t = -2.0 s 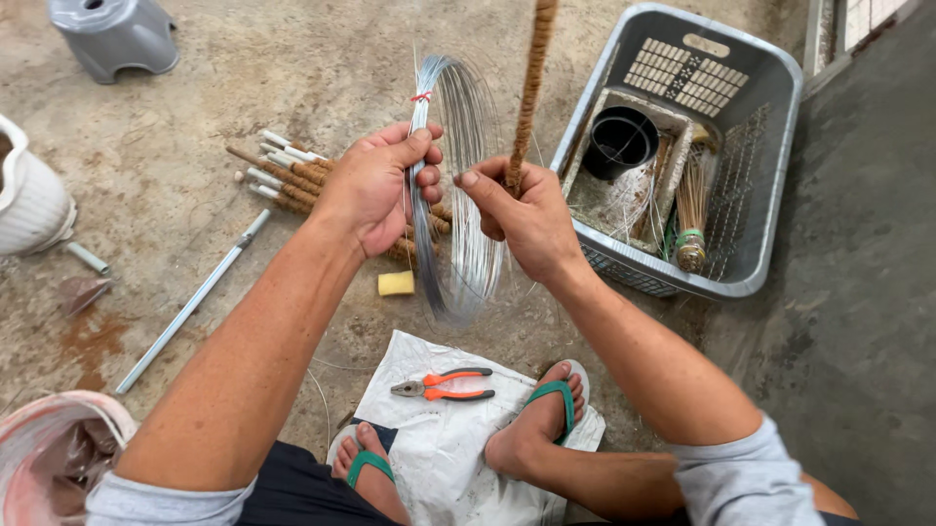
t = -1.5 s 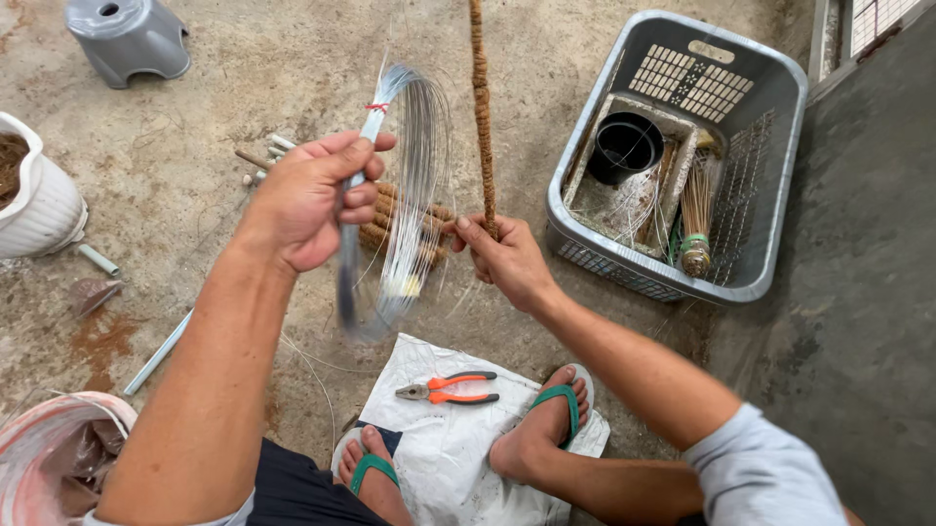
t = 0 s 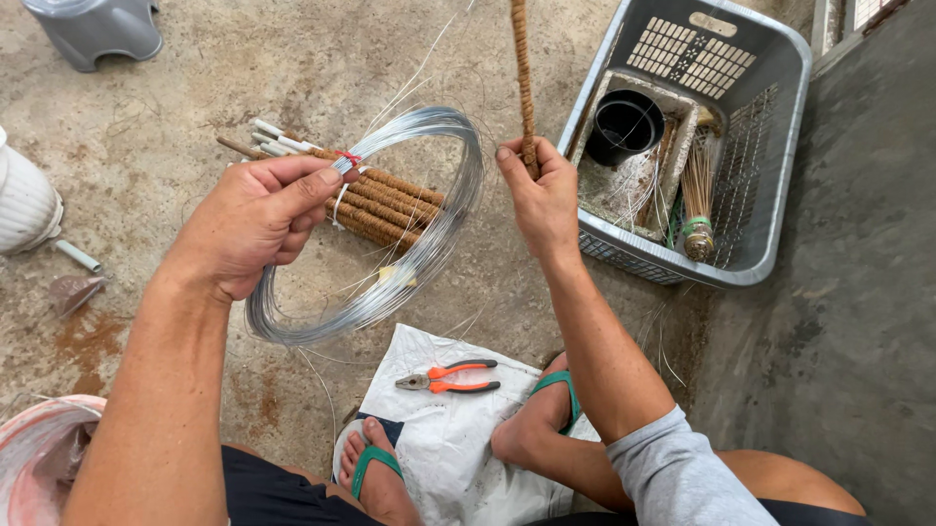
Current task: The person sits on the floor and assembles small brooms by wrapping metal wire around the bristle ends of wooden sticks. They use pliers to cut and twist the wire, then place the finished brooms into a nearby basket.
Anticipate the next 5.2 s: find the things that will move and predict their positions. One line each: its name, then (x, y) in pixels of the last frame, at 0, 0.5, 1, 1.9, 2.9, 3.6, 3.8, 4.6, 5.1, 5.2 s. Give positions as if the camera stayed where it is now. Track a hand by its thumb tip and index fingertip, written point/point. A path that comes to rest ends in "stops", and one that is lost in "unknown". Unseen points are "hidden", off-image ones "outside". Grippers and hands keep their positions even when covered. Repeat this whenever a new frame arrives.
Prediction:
coil of silver wire: (366, 226) (349, 222) (334, 247) (357, 272) (400, 187) (416, 215) (402, 236) stops
thin fiber-wrapped stick: (524, 80) (523, 90) (600, 85) (520, 164) (781, 76) (653, 74) (593, 67) (382, 110) stops
left hand: (332, 176)/(353, 175) (335, 176)/(348, 177) (327, 205)/(335, 210) (352, 253)/(362, 250) (339, 111)/(360, 127) (370, 185)/(342, 135) (439, 206)/(411, 144) (438, 183)/(409, 161) (392, 163)/(390, 162) (384, 159)/(390, 163)
right hand: (501, 152)/(501, 155) (503, 152)/(502, 150) (554, 147)/(539, 174) (431, 238)/(436, 230) (657, 143)/(651, 132) (567, 176)/(555, 157) (538, 169)/(529, 165) (434, 245)/(430, 254) (410, 255)/(412, 269) (407, 256)/(409, 267)

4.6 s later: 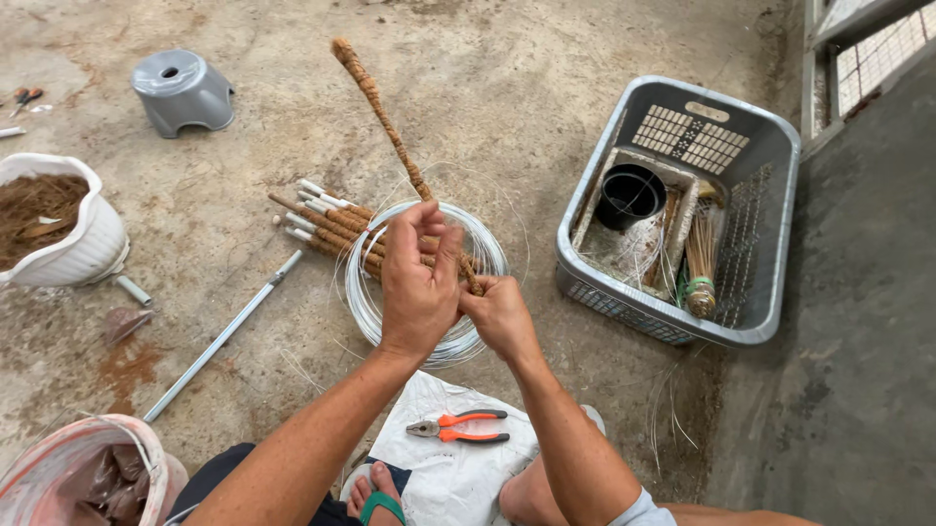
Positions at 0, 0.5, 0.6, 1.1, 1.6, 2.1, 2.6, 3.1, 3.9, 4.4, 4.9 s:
thin fiber-wrapped stick: (412, 172) (412, 178) (412, 175) (460, 191) (488, 259) (493, 190) (387, 174) (374, 205) (373, 214) (379, 221) (394, 237)
left hand: (456, 230)/(433, 212) (418, 214)/(417, 214) (412, 210)/(417, 214) (352, 179)/(360, 183) (417, 204)/(424, 195) (417, 210)/(424, 212) (311, 155)/(318, 155) (294, 156)/(308, 150) (305, 170)/(297, 134) (352, 182)/(315, 138) (365, 191)/(335, 144)
right hand: (450, 289)/(446, 298) (428, 297)/(429, 311) (425, 298)/(426, 309) (453, 279)/(444, 257) (475, 276)/(465, 256) (491, 304)/(473, 278) (456, 291)/(451, 260) (459, 296)/(448, 266) (446, 296)/(443, 268) (421, 305)/(434, 251) (428, 274)/(410, 248)

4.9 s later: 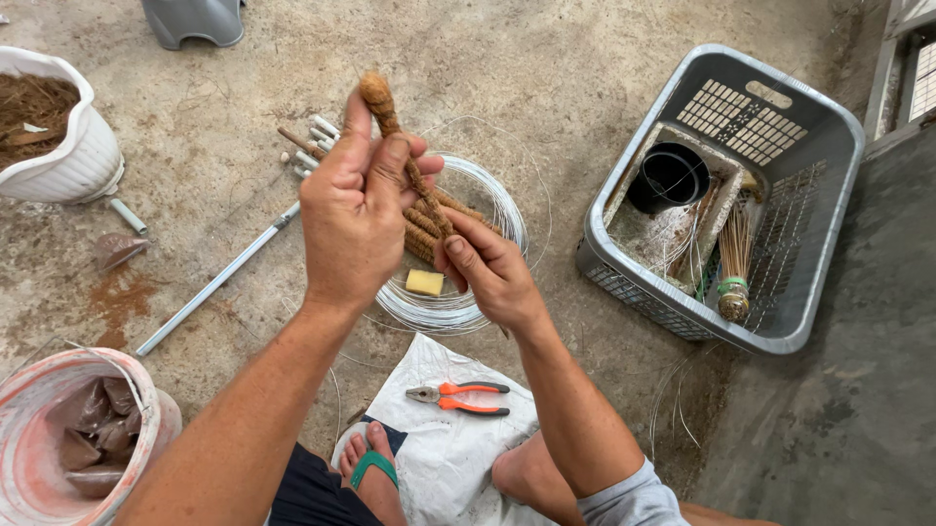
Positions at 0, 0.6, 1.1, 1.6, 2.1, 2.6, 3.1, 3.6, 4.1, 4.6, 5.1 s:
thin fiber-wrapped stick: (424, 197) (352, 179) (312, 171) (257, 163) (239, 163) (227, 167) (256, 133) (280, 133) (231, 130) (225, 129) (225, 143)
orange-handled pliers: (455, 396) (455, 396) (455, 396) (455, 396) (455, 396) (455, 396) (455, 396) (455, 396) (455, 396) (441, 394) (413, 276)
left hand: (402, 142)/(371, 79) (297, 108)/(249, 55) (198, 74)/(134, 38) (96, 68)/(31, 23) (58, 79)/(36, 28) (48, 91)/(76, 47) (376, 218)/(367, 181) (409, 240)/(409, 228) (379, 194)/(374, 186) (369, 178)/(359, 171) (362, 185)/(355, 177)
right hand: (454, 242)/(436, 211) (428, 272)/(422, 248) (416, 278)/(408, 255) (406, 269)/(402, 255) (401, 265)/(397, 255) (404, 266)/(402, 257) (408, 258)/(407, 249) (413, 251)/(413, 240) (434, 383)/(433, 358) (449, 415)/(429, 392) (402, 281)/(389, 281)

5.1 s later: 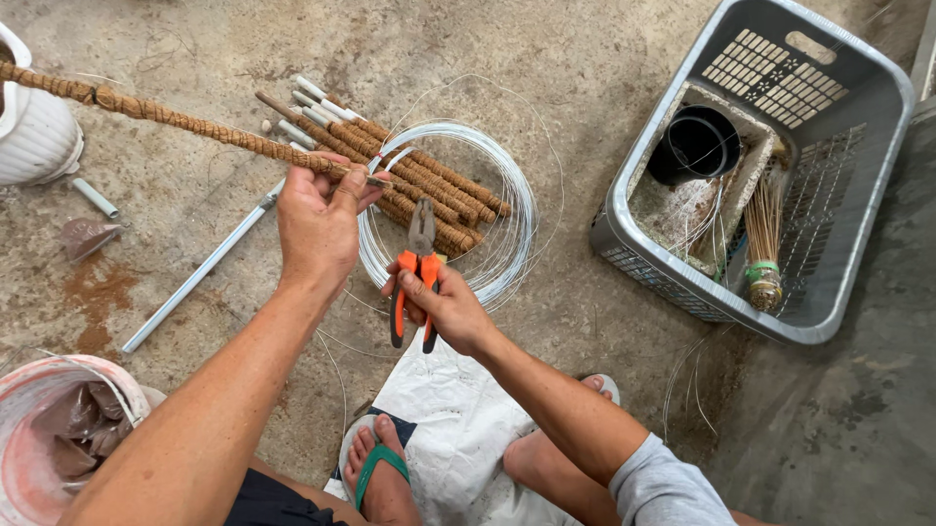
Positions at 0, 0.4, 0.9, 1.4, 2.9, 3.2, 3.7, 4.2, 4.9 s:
thin fiber-wrapped stick: (190, 126) (190, 131) (213, 132) (217, 135) (182, 119) (183, 108) (218, 110) (242, 111) (261, 101)
orange-handled pliers: (418, 270) (408, 262) (405, 241) (406, 242) (437, 372) (461, 395) stops
length of thin silver wire: hidden hidden hidden hidden (217, 106) (220, 100) (249, 108) (273, 119) (335, 162)
left hand: (358, 170)/(349, 161) (371, 178)/(361, 170) (380, 186)/(372, 179) (382, 189)/(375, 181) (379, 179)/(370, 170) (386, 186)/(379, 177) (391, 200)/(388, 189) (388, 204)/(386, 194) (393, 219)/(391, 210)
right hand: (406, 274)/(391, 272) (393, 270)/(383, 264) (384, 246)/(378, 240) (387, 250)/(380, 246) (440, 385)/(447, 363) (420, 364)/(437, 347) (424, 226)/(424, 219) (425, 236)/(424, 234) (427, 248)/(429, 248)

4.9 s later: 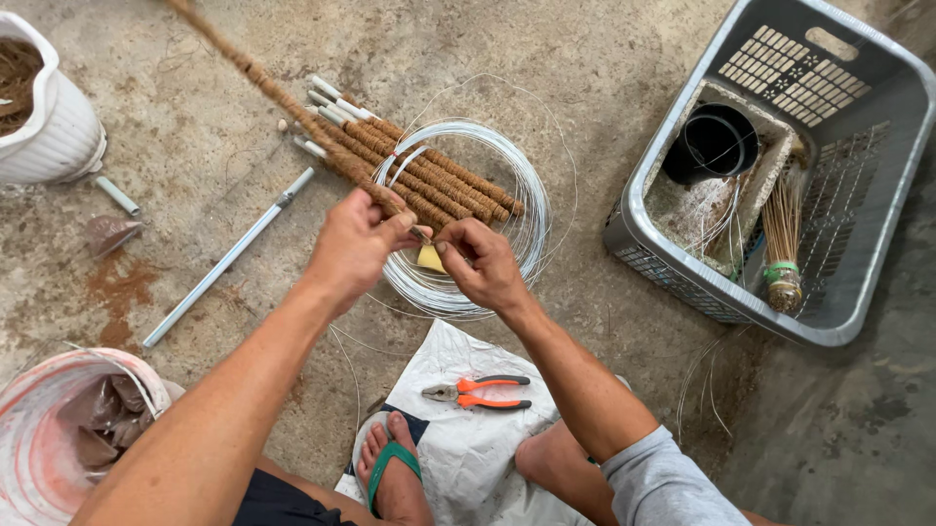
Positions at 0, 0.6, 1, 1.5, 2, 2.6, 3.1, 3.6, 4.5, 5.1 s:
thin fiber-wrapped stick: (285, 99) (392, 147) (468, 169) (412, 212) (412, 222) stops
length of thin silver wire: (351, 161) (421, 196) (508, 187) (585, 166) (490, 195) (444, 236) (420, 255) (428, 218) (540, 115) (536, 132)
thin silver wire strands: (347, 358) (347, 358) (347, 358) (347, 358) (347, 358) (325, 328) (328, 334) (386, 201) (601, 148) (606, 146)
left hand: (408, 217)/(406, 208) (440, 275)/(443, 265) (445, 327)/(448, 319) (424, 308)/(419, 311) (312, 257)/(305, 254) (344, 332)/(323, 337) (334, 333)/(309, 342) (400, 199)/(402, 191) (556, 144)/(579, 132) (547, 167)/(575, 155)
right hand: (441, 246)/(443, 246) (458, 221)/(446, 211) (536, 174)/(513, 181) (587, 170)/(563, 164) (512, 199)/(491, 197) (448, 242)/(429, 246) (426, 258)/(407, 266) (442, 244)/(434, 243) (562, 202)/(567, 174) (590, 221)/(594, 159)

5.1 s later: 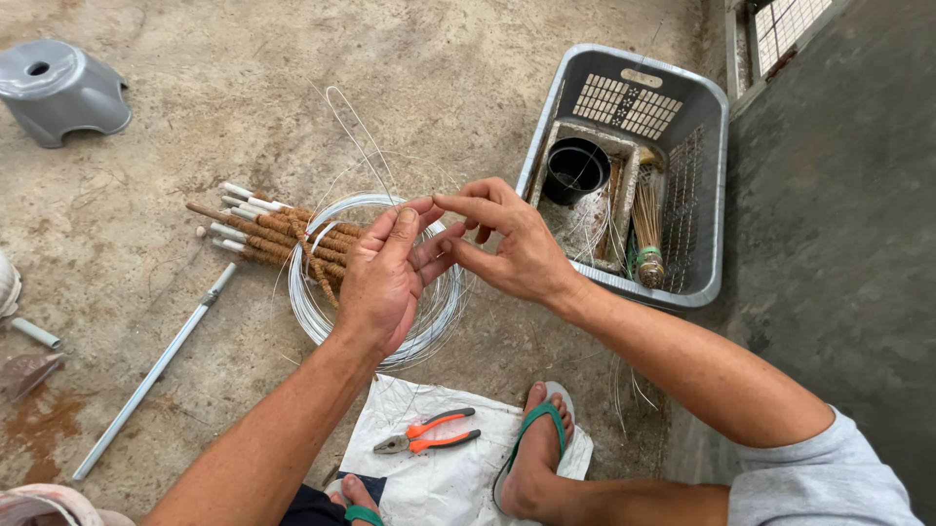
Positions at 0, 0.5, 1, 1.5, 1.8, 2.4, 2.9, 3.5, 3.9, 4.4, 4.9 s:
length of thin silver wire: (388, 190) (399, 203) (354, 191) (297, 175) (251, 172) (354, 187) (330, 180) (350, 191) (349, 192) (317, 189) (310, 184)
thin silver wire strands: (392, 190) (395, 200) (345, 187) (282, 175) (239, 171) (349, 184) (324, 175) (337, 188) (334, 191) (305, 188) (299, 183)
left hand: (406, 214)/(429, 201) (416, 231)/(443, 226) (371, 206)/(398, 204) (299, 170)/(329, 178) (244, 167)/(280, 169) (370, 196)/(398, 216) (336, 179)/(358, 199) (351, 188)/(375, 208) (353, 190)/(381, 205) (317, 187)/(353, 201) (317, 181)/(356, 193)
right hand: (447, 247)/(435, 200) (443, 265)/(445, 258) (427, 279)/(428, 229) (411, 277)/(378, 285) (416, 301)/(397, 328) (427, 275)/(428, 303) (436, 329)/(410, 291) (443, 327)/(430, 301) (441, 342)/(422, 314) (429, 326)/(423, 297) (429, 301)/(424, 283)

